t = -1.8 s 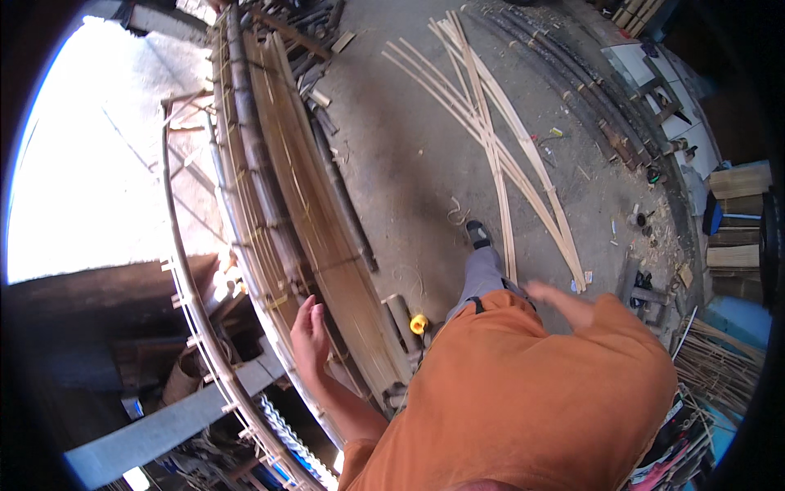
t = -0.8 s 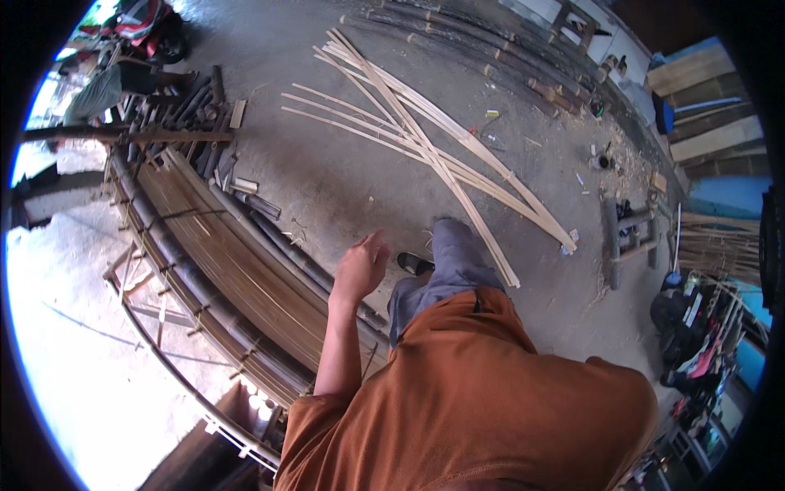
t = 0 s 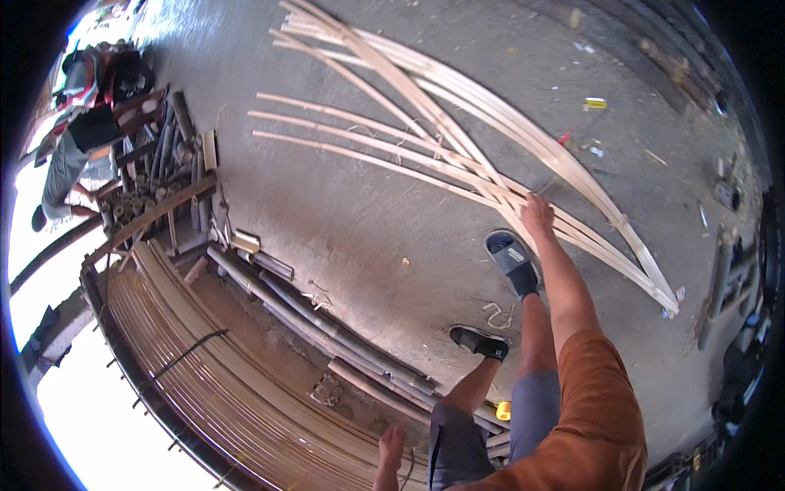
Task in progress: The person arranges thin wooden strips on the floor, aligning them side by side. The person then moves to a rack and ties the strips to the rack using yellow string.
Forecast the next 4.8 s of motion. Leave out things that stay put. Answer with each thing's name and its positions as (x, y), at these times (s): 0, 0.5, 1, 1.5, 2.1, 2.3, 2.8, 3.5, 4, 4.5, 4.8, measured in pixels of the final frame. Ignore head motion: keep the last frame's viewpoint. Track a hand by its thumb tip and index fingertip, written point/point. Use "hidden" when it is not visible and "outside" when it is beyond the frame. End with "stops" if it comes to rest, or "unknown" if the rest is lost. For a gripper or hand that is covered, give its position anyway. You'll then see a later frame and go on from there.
long thin bamboo strip: (460, 137) (439, 133) (68, 294) outside outside (237, 479) (137, 442) (117, 370) (105, 359) (100, 346) (100, 346)
yellow string: hidden hidden hidden hidden hidden hidden (169, 290) (169, 290) (162, 299) (146, 387) (125, 327)
left hand: (398, 429)/(401, 428) (421, 427)/(427, 424) (294, 479)/(293, 457) outside outside outside (138, 426)/(141, 424) (115, 337)/(119, 336) (115, 329)/(117, 326) (117, 321)/(120, 325) (111, 325)/(116, 323)
right hand: (524, 207)/(530, 199) (496, 232)/(497, 220) (78, 416)/(66, 392) outside outside (246, 485)/(253, 483) (143, 359)/(152, 360) (112, 290)/(118, 291) (104, 304)/(110, 309) (105, 373)/(109, 362) (104, 352)/(107, 345)

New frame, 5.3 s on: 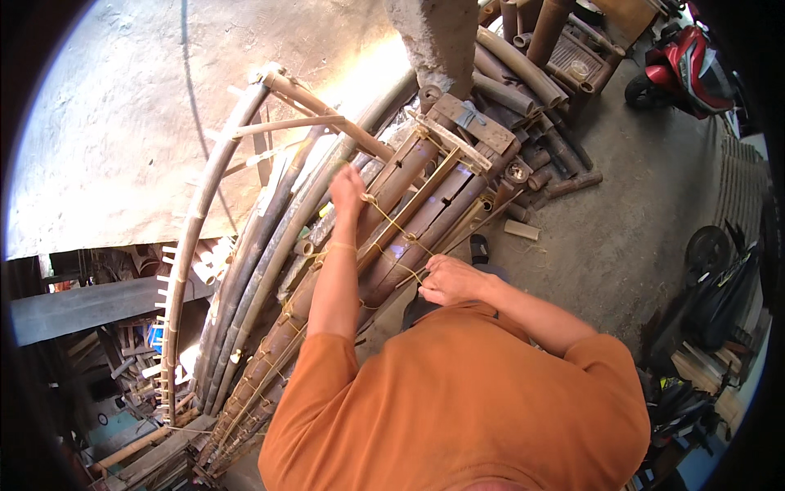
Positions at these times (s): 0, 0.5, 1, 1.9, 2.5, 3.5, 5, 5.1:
yellow string: (448, 147) (451, 170) (469, 131) (453, 149) stops
left hand: (354, 167)/(354, 168) (446, 169)/(441, 161) (447, 167)/(441, 168) (390, 93)/(401, 95) (325, 279)/(322, 276) (293, 222)/(305, 219) (291, 311)/(301, 308) (282, 299)/(293, 298)
right hand: (425, 293)/(440, 293) (512, 223)/(515, 227) (394, 172)/(389, 191) (479, 221)/(493, 222) (376, 313)/(369, 317) (372, 334)/(386, 332) (337, 372)/(351, 368) (336, 372)/(351, 369)

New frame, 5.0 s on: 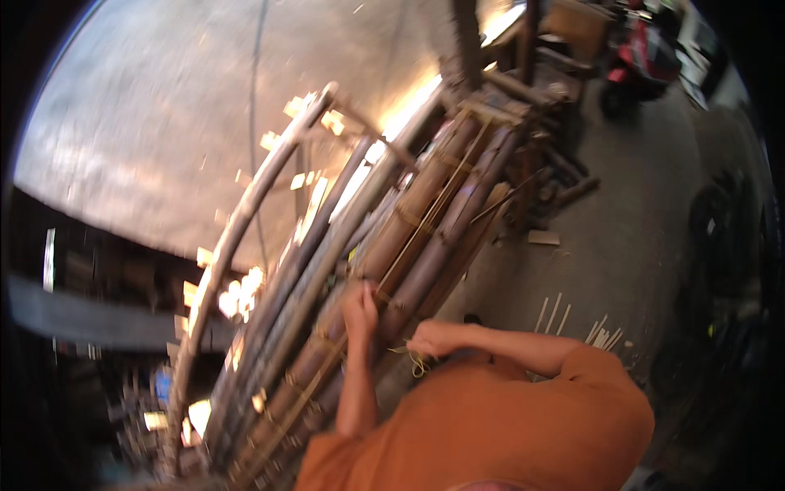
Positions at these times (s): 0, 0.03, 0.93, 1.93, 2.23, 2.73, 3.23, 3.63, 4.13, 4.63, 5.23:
yellow string: (383, 298) (390, 282) (374, 293) stops
yellow string: hidden hidden (278, 429) (278, 429) (278, 429) (278, 429) (278, 429) (278, 429) (258, 434) (288, 433) (276, 431)
left hand: (364, 273)/(372, 274) (356, 258)/(365, 260) (345, 348)/(336, 345) (310, 304)/(314, 309) (298, 381)/(299, 379) (306, 387)/(312, 382) (271, 349)/(280, 347) (264, 375)/(265, 370) (284, 415)/(286, 408) (270, 414)/(277, 412) (244, 414)/(245, 408)
right hand: (415, 347)/(429, 345) (415, 347)/(428, 346) (321, 362)/(324, 369) (365, 397)/(373, 392) (339, 409)/(336, 412) (266, 374)/(282, 376) (337, 430)/(348, 427) (316, 458)/(313, 449) (244, 417)/(259, 410) (305, 461)/(319, 460) (294, 474)/(294, 471)

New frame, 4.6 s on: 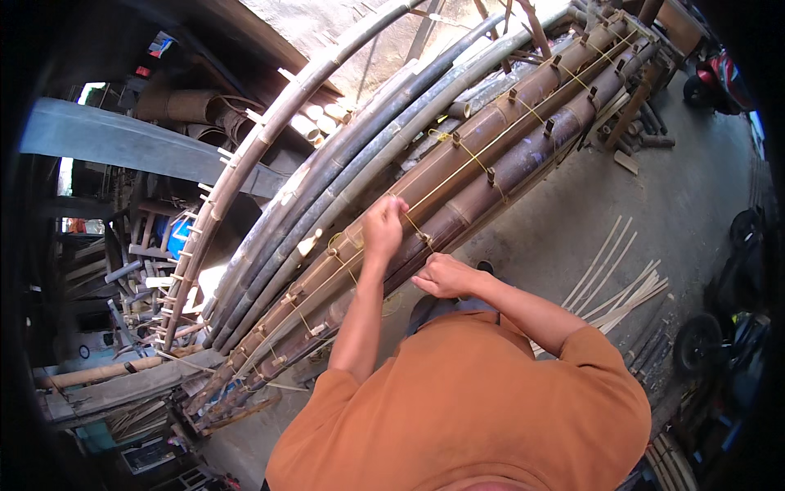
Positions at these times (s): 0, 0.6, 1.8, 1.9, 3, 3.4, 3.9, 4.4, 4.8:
yellow string: (302, 317) hidden hidden hidden (303, 338) (307, 307) (305, 312) (306, 319) (301, 313)
left hand: (394, 195)/(401, 198) (331, 210)/(332, 206) (319, 207)/(324, 207) (331, 210)/(334, 210) (301, 298)/(305, 294) (297, 251)/(300, 251) (191, 264)/(196, 263) (306, 307)/(311, 309) (250, 242)/(257, 240)
right hand: (420, 282)/(437, 285) (384, 313)/(381, 310) (372, 326)/(387, 326) (372, 321)/(380, 315) (307, 375)/(323, 369) (343, 358)/(356, 358) (411, 343)/(400, 343) (321, 360)/(316, 363) (351, 360)/(346, 362)

